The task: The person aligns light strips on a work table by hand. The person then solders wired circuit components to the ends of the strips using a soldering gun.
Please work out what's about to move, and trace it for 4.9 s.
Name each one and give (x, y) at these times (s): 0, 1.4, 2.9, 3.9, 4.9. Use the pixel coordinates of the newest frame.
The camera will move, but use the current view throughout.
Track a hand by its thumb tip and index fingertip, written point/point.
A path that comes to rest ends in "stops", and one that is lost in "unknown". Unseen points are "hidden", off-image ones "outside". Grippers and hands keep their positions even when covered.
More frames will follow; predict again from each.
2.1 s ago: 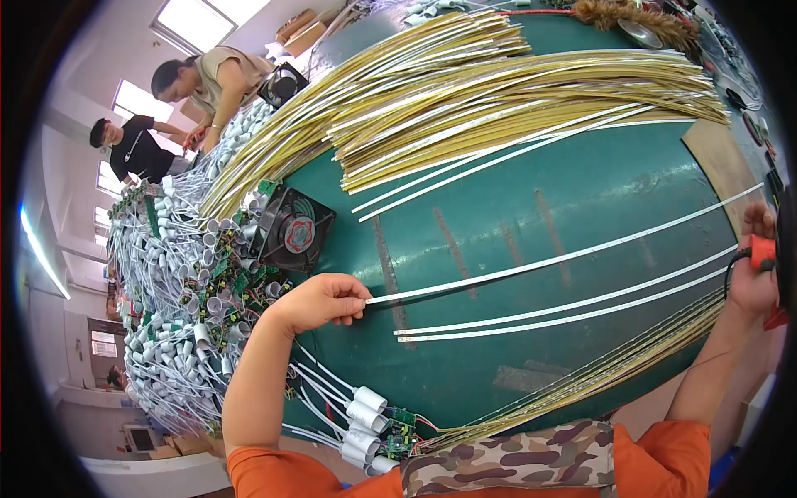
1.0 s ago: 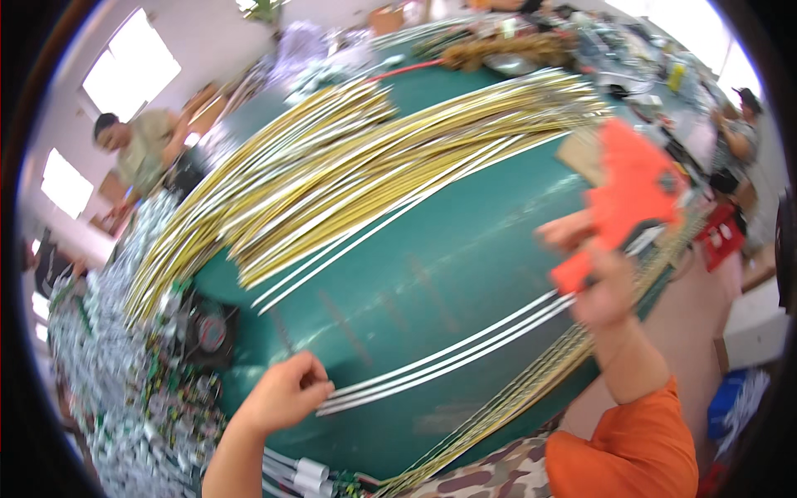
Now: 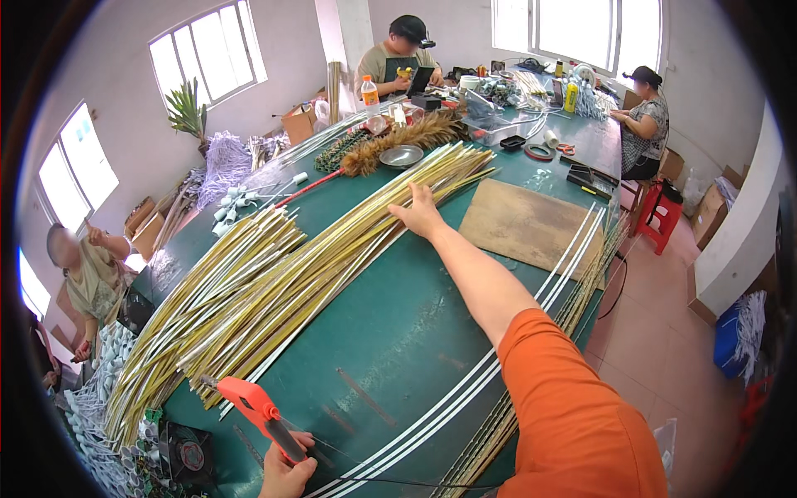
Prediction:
orange soldering gun: (255, 408) (243, 387) (525, 239) (528, 238) (566, 235)
pile of yellow and white light strips: (336, 255) (313, 274) (315, 280) (322, 268) (314, 278)
left hand: (314, 460)/(305, 442) (308, 473)/(296, 454) (209, 373)/(203, 368) (226, 363)/(222, 364) (154, 417)/(153, 406)
right hand: (390, 207)/(413, 180) (413, 304)/(398, 286) (512, 279)/(492, 244) (512, 277)/(493, 244) (546, 263)/(529, 232)

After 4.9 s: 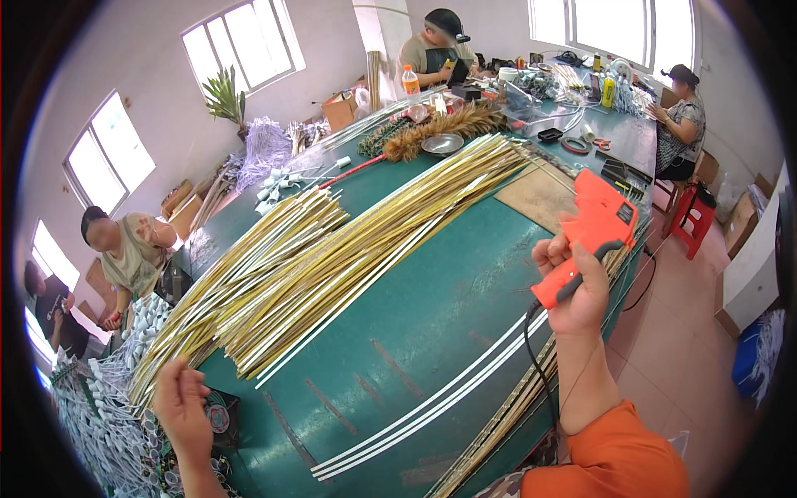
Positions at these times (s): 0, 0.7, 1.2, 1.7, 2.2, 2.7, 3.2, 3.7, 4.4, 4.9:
orange soldering gun: (598, 222) (603, 230) (589, 231) (586, 229) (582, 232) (584, 230) (577, 225) (571, 229) (621, 226) (655, 245)
white light strip: hidden (455, 324) (421, 361) (424, 366) (436, 401) (438, 398) (443, 393) stops
left hand: (191, 372)/(191, 362) (322, 425)/(328, 427) (291, 447)/(295, 447) (296, 450)/(298, 450) (321, 462)/(319, 463) (320, 462)/(299, 461) (246, 374)/(245, 369) (218, 366)/(220, 361) unknown
right hand: (578, 246)/(564, 217) (591, 247)/(575, 220) (591, 237)/(570, 214) (585, 237)/(564, 211) (579, 238)/(558, 212) (574, 242)/(554, 214) (564, 246)/(547, 221) (559, 248)/(543, 224) (609, 241)/(593, 209) (652, 280)/(633, 223)

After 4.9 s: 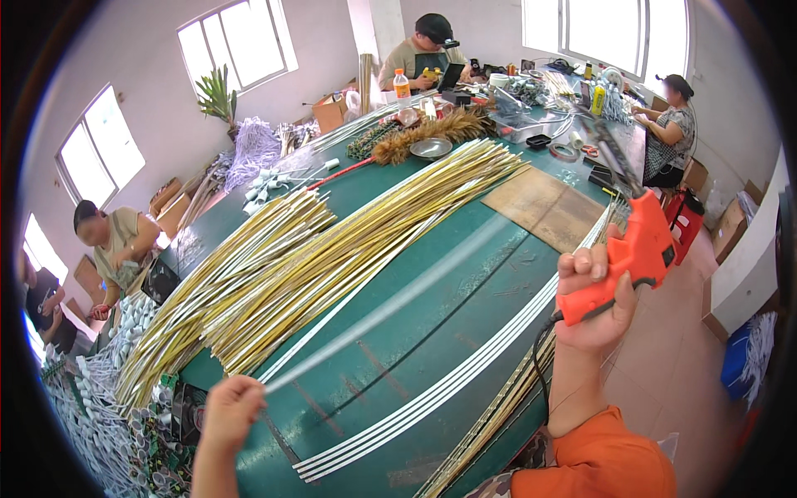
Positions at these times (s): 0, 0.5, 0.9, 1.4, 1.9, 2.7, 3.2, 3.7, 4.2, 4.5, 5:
orange soldering gun: (639, 247) (611, 242) (573, 266) (572, 247) (572, 240) (577, 235) (574, 236) (578, 232) (628, 238) (639, 240) (631, 242)
white light strip: (392, 306) (434, 363) (421, 386) (418, 394) (428, 380) stops
white light strip: hidden hidden hidden hidden hidden hidden hidden (318, 227) (176, 144) outside (411, 278)
left hand: (259, 392)/(261, 391) (302, 426)/(304, 428) (292, 450)/(294, 449) (299, 461)/(289, 461) (239, 392)/(239, 388) (266, 389)/(256, 381) (238, 381)/(240, 376) (176, 355)/(181, 357) (99, 375)/(100, 371) (80, 373)/(83, 377) (279, 401)/(279, 403)
right hand: (636, 281)/(616, 225) (613, 255)/(582, 210) (615, 269)/(581, 215) (579, 256)/(553, 218) (569, 266)/(540, 224) (572, 260)/(545, 223) (564, 262)/(541, 225) (566, 259)/(542, 224) (624, 265)/(602, 219) (638, 268)/(616, 219) (634, 278)/(609, 222)

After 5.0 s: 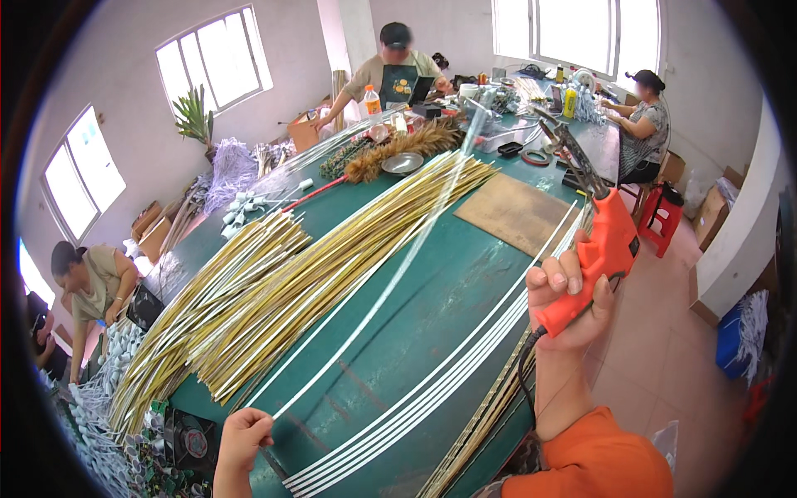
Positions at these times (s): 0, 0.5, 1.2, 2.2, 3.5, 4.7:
orange soldering gun: (606, 244) (564, 289) (558, 286) (570, 238) (609, 248) (559, 281)
white light strip: (386, 294) (384, 350) (408, 403) (411, 393) stops
white light strip: (346, 300) (346, 300) (346, 300) (344, 297) (424, 301) (402, 399)
left hand: (268, 420)/(268, 423) (265, 441)/(269, 441) (290, 469)/(279, 470) (239, 420)/(235, 420) (257, 440)/(258, 438) (286, 469)/(272, 464)
right hand: (612, 279)/(583, 225) (601, 263)/(568, 224) (586, 259)/(555, 219) (573, 269)/(539, 225) (617, 282)/(589, 229) (584, 266)/(549, 228)

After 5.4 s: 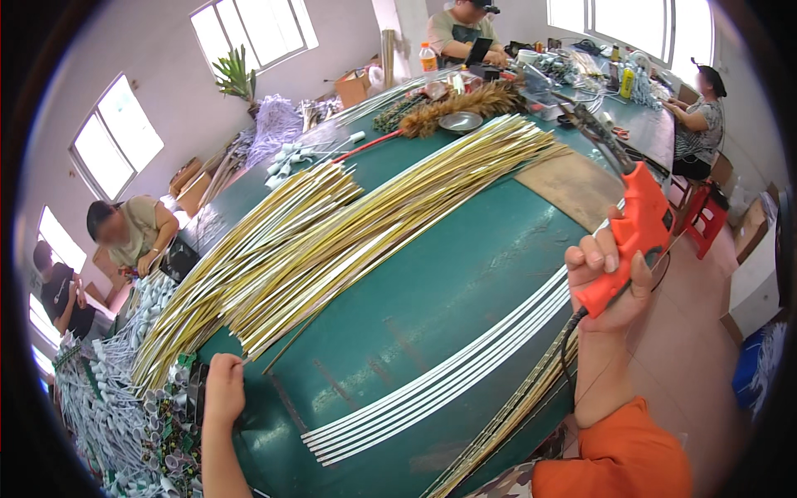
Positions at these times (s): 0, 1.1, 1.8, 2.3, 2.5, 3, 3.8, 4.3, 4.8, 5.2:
orange soldering gun: (639, 222) (652, 228) (620, 257) (637, 228) (632, 223) (634, 220) (659, 225) (657, 225) (669, 241) (634, 226)
white light strip: hidden (427, 289) (433, 365) stops
white light strip: (367, 273) (367, 273) (367, 273) (367, 273) (372, 268) (377, 256) (336, 147) (480, 270) (446, 258) (446, 334)
left hand: (236, 367)/(238, 365) (290, 394)/(291, 393) (307, 426)/(301, 424) (280, 376)/(269, 371) (261, 369)/(258, 369) (252, 354)/(250, 351) (224, 355)/(226, 364) (289, 386)/(290, 393) (290, 394)/(291, 401) (296, 403)/(297, 404)
right hand: (645, 256)/(612, 203) (655, 252)/(630, 194) (645, 246)/(621, 198) (643, 256)/(612, 199) (639, 256)/(605, 205) (634, 257)/(604, 207) (656, 260)/(631, 207) (666, 242)/(637, 203) (676, 240)/(655, 213) (637, 233)/(613, 201)

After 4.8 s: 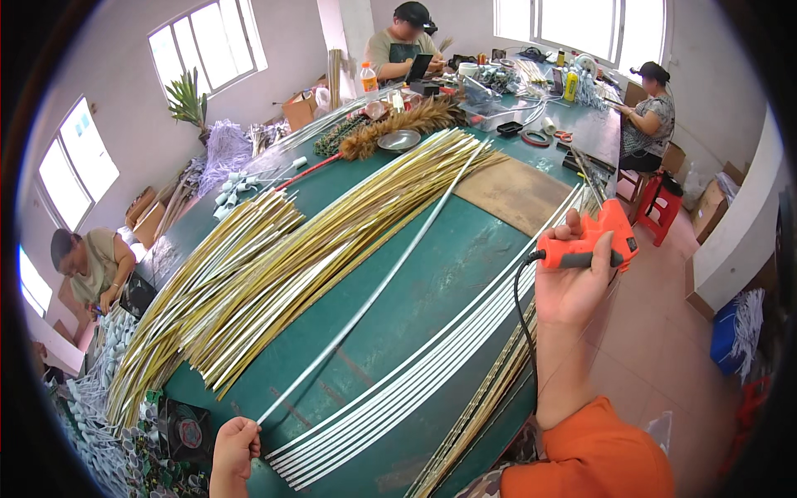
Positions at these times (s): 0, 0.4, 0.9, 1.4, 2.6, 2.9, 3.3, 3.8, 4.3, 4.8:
orange soldering gun: (606, 237) (565, 228) (496, 241) (496, 240) (501, 237) (503, 236) (501, 235) (499, 238) (503, 233) (567, 229)
pile of yellow and white light strips: (330, 253) (330, 253) (330, 253) (330, 253) (324, 250) (320, 251) (322, 253) (321, 258) (307, 257) (307, 257)
white light strip: (389, 278) (388, 355) (375, 385) (379, 375) stops
white light strip: hidden hidden hidden hidden hidden hidden hidden hidden (326, 265) (285, 209)
left hand: (253, 425)/(255, 431) (259, 432)/(260, 434) (269, 453)/(264, 452) (239, 403)/(230, 396) (227, 325)/(211, 309) (251, 319)/(229, 296) (239, 302)/(233, 302) (255, 335)/(251, 318) (234, 330)/(230, 329) (235, 332)/(237, 335)
right hand: (614, 235)/(590, 211) (567, 234)/(542, 205) (486, 285)/(461, 242) (488, 288)/(460, 247) (492, 285)/(465, 247) (494, 286)/(467, 246) (494, 283)/(467, 246) (492, 278)/(466, 245) (496, 278)/(469, 246) (554, 268)/(527, 220)

